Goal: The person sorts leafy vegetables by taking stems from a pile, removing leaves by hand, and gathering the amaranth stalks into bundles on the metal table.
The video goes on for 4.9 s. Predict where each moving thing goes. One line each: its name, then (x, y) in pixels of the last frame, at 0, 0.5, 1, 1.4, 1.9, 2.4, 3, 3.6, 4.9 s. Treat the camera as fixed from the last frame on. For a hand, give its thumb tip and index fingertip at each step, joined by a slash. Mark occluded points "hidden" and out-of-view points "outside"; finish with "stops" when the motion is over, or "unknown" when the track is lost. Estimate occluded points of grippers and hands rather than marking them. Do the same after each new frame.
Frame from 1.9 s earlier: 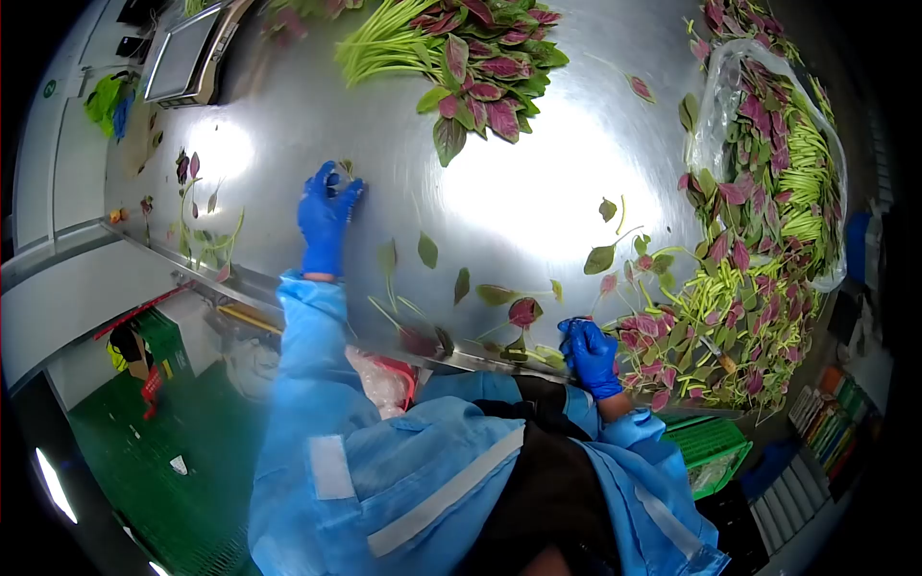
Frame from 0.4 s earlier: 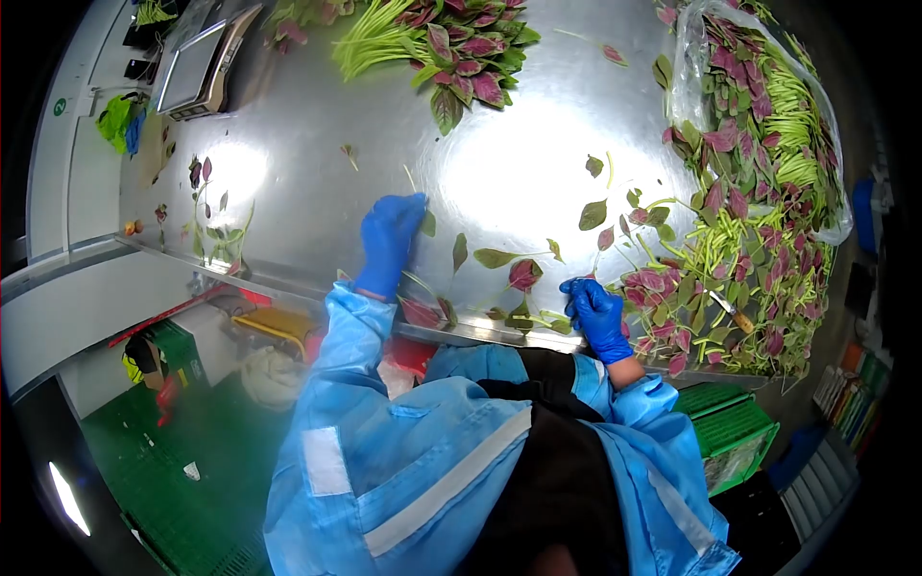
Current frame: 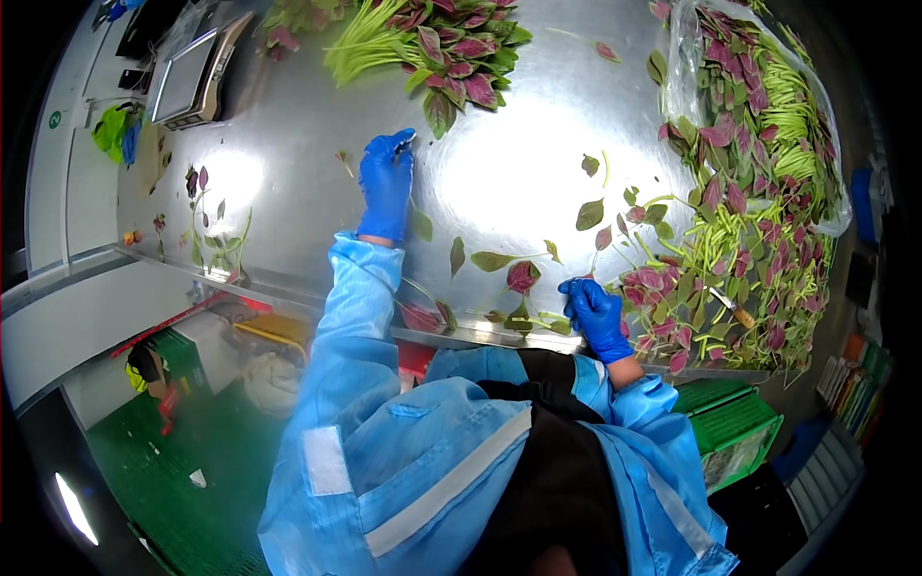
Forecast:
wooden-handled knife: (730, 307) (730, 307) (730, 307) (730, 307) (730, 307) (740, 311) (751, 280) (771, 271) (771, 271)
left hand: (404, 155)/(409, 135) (393, 172)/(403, 146) (476, 181)/(496, 160) (395, 250)/(358, 243) (710, 282)/(707, 229) (546, 323)/(543, 254) (735, 334)/(736, 308) (819, 186)/(826, 146) (792, 110)/(796, 80)
right hand: (574, 293)/(566, 290) (574, 293)/(566, 290) (575, 293)/(565, 292) (578, 296)/(567, 293) (731, 316)/(750, 300) (748, 334)/(753, 324) (762, 303)/(767, 288) (816, 124)/(821, 85) (811, 119)/(806, 83)

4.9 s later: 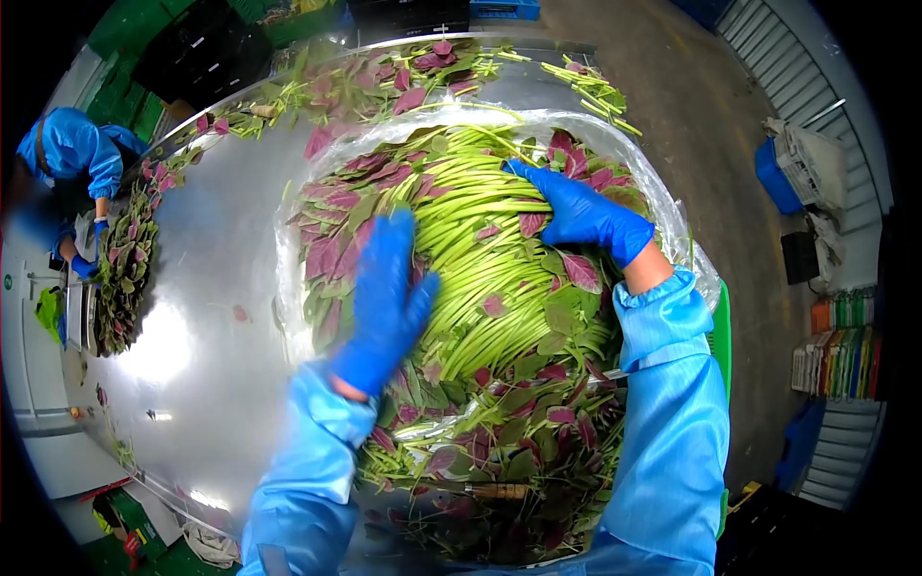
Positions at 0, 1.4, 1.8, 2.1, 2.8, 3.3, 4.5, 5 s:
bunch of amaranth stalks: (418, 161) (435, 136) (394, 130) (391, 133) (434, 186) (349, 173) outside outside
left hand: (433, 279)/(415, 223) (435, 161)/(435, 132) (400, 147)/(403, 118) (409, 153)/(410, 123) (432, 215)/(454, 165) (356, 183)/(359, 128) outside/(321, 536) outside/(226, 567)
right hand: (537, 230)/(511, 169) (558, 243)/(528, 179) (554, 241)/(522, 175) (546, 205)/(537, 154) (522, 204)/(539, 173) (504, 251)/(502, 212) (272, 574)/(277, 526) (479, 493)/(472, 483)

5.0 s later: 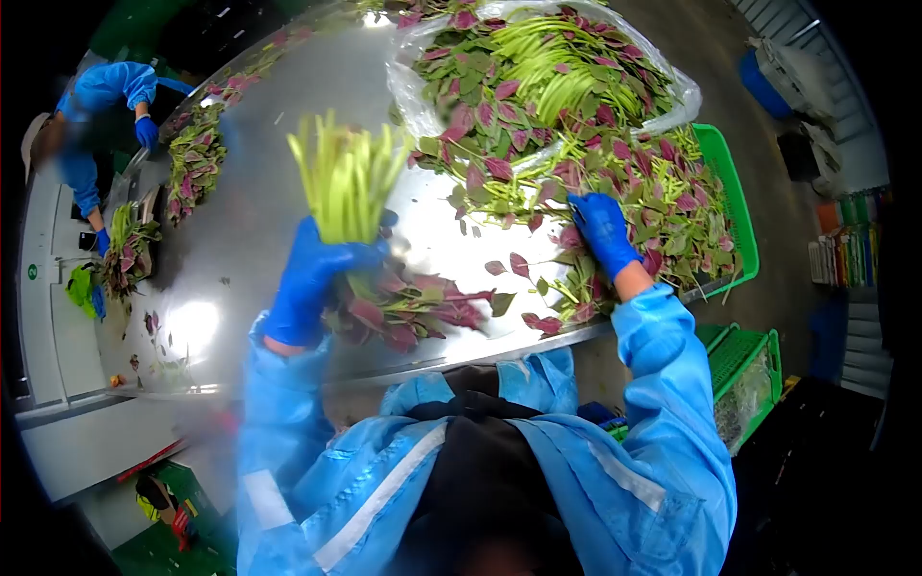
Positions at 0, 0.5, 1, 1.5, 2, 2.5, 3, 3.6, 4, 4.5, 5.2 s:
wooden-handled knife: (576, 206) (468, 250) (481, 249) (482, 254) (516, 260) (537, 264) stops
bunch of amaranth stalks: (360, 245) (413, 265) (428, 264) (360, 253) (328, 251) (368, 327) (431, 334) (438, 323) (430, 320) (359, 349) (392, 388)
left hand: (378, 249)/(386, 214) (430, 276)/(438, 249) (457, 285)/(456, 263) (428, 274)/(426, 247) (340, 234)/(325, 213) (284, 286)/(342, 249) (421, 321)/(419, 305) (430, 312)/(429, 299) (428, 304)/(436, 294) (353, 388)/(366, 320) (400, 425)/(407, 369)
right hand: (583, 213)/(575, 202) (489, 269)/(484, 255) (498, 271)/(502, 261) (503, 279)/(508, 267) (487, 277)/(487, 211) (387, 351)/(369, 306) (426, 314)/(431, 290) (436, 298)/(433, 286) (430, 297)/(425, 292) (370, 398)/(363, 361) (442, 342)/(430, 323)

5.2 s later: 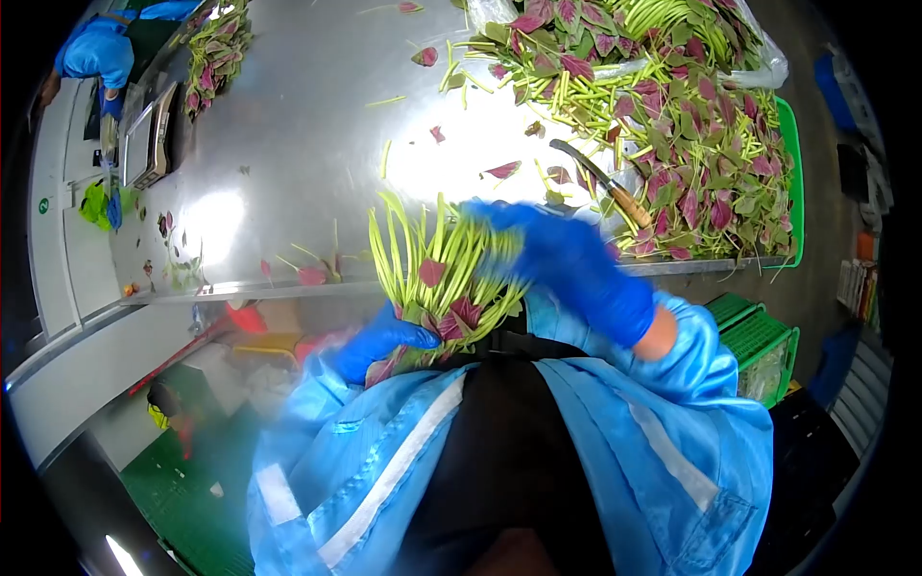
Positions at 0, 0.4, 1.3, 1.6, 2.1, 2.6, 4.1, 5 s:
bunch of amaranth stalks: (432, 300) (439, 293) (462, 300) (463, 302) (466, 313) hidden hidden hidden
left hand: (437, 347)/(452, 277) (440, 345)/(453, 270) (446, 364)/(464, 290) (447, 350)/(458, 286) (448, 375)/(460, 304) unknown
right hand: (503, 252)/(492, 226) (471, 277)/(471, 226) (555, 166)/(522, 151) (525, 182)/(497, 179) (532, 195)/(503, 199) (563, 218)/(548, 199) (576, 205)/(566, 180) (582, 224)/(571, 217)

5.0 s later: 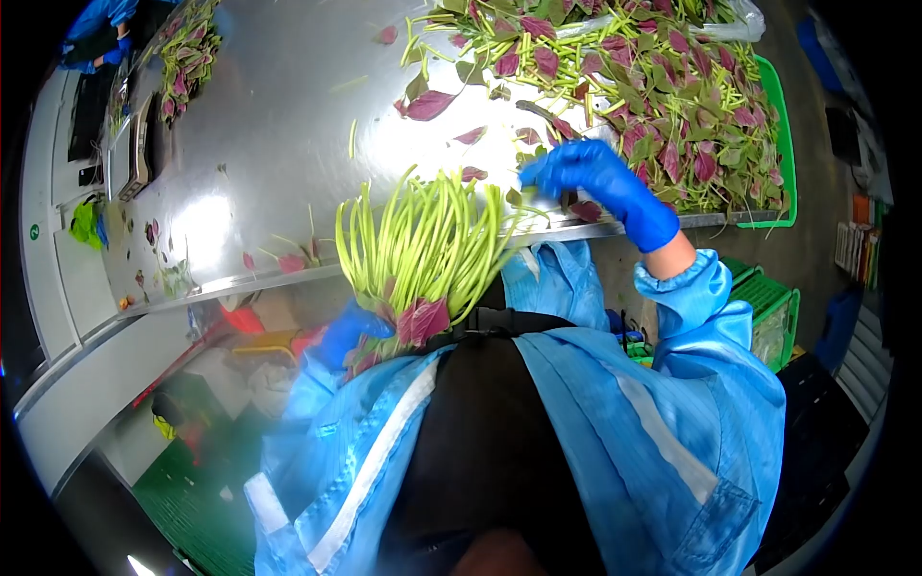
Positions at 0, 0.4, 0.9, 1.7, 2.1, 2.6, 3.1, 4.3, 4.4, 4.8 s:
bunch of amaranth stalks: hidden (429, 295) (419, 227) (400, 156) (394, 158) (356, 133) (206, 190) (394, 139) (395, 139) (158, 117)
right hand: (549, 175)/(536, 170) (425, 278)/(405, 242) (503, 274)/(475, 240) (435, 224)/(434, 207) (436, 221)/(429, 213) (468, 139)/(457, 137) (507, 35)/(503, 49) (424, 199)/(427, 178) (434, 188)/(437, 176) (405, 190)/(402, 196)

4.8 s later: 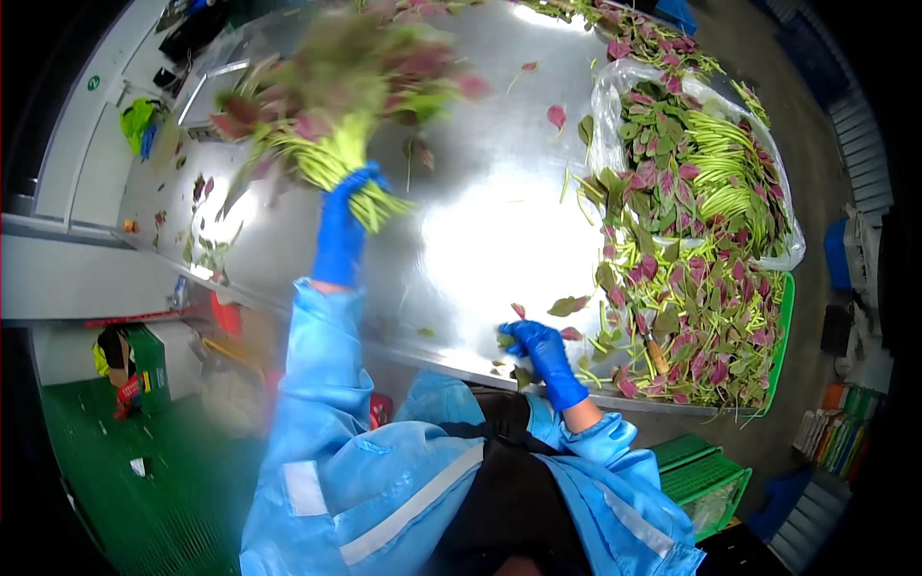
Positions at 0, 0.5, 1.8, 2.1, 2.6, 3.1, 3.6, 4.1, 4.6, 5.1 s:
bunch of amaranth stalks: (346, 115) (523, 165) (559, 132) (540, 86) (428, 106) (424, 98) stops
single leafy amaranth sprig: hidden hidden hidden hidden hidden hidden (306, 204) (318, 219) hidden hidden
left hand: (364, 176)/(369, 162) (501, 197)/(511, 196) (540, 152)/(549, 148) (473, 99)/(484, 98) (361, 107)/(373, 102) (357, 115)/(345, 86) (404, 232)/(405, 213) (306, 241)/(298, 235) (519, 255)/(522, 229) (664, 250)/(667, 222)
right hand: (516, 328)/(506, 329) (488, 306)/(480, 323) (492, 307)/(484, 324) (489, 314)/(485, 328) (488, 315)/(485, 319) (490, 316)/(488, 325) (488, 316)/(484, 330) (485, 320)/(483, 330) (565, 330)/(566, 316) (709, 323)/(715, 305)

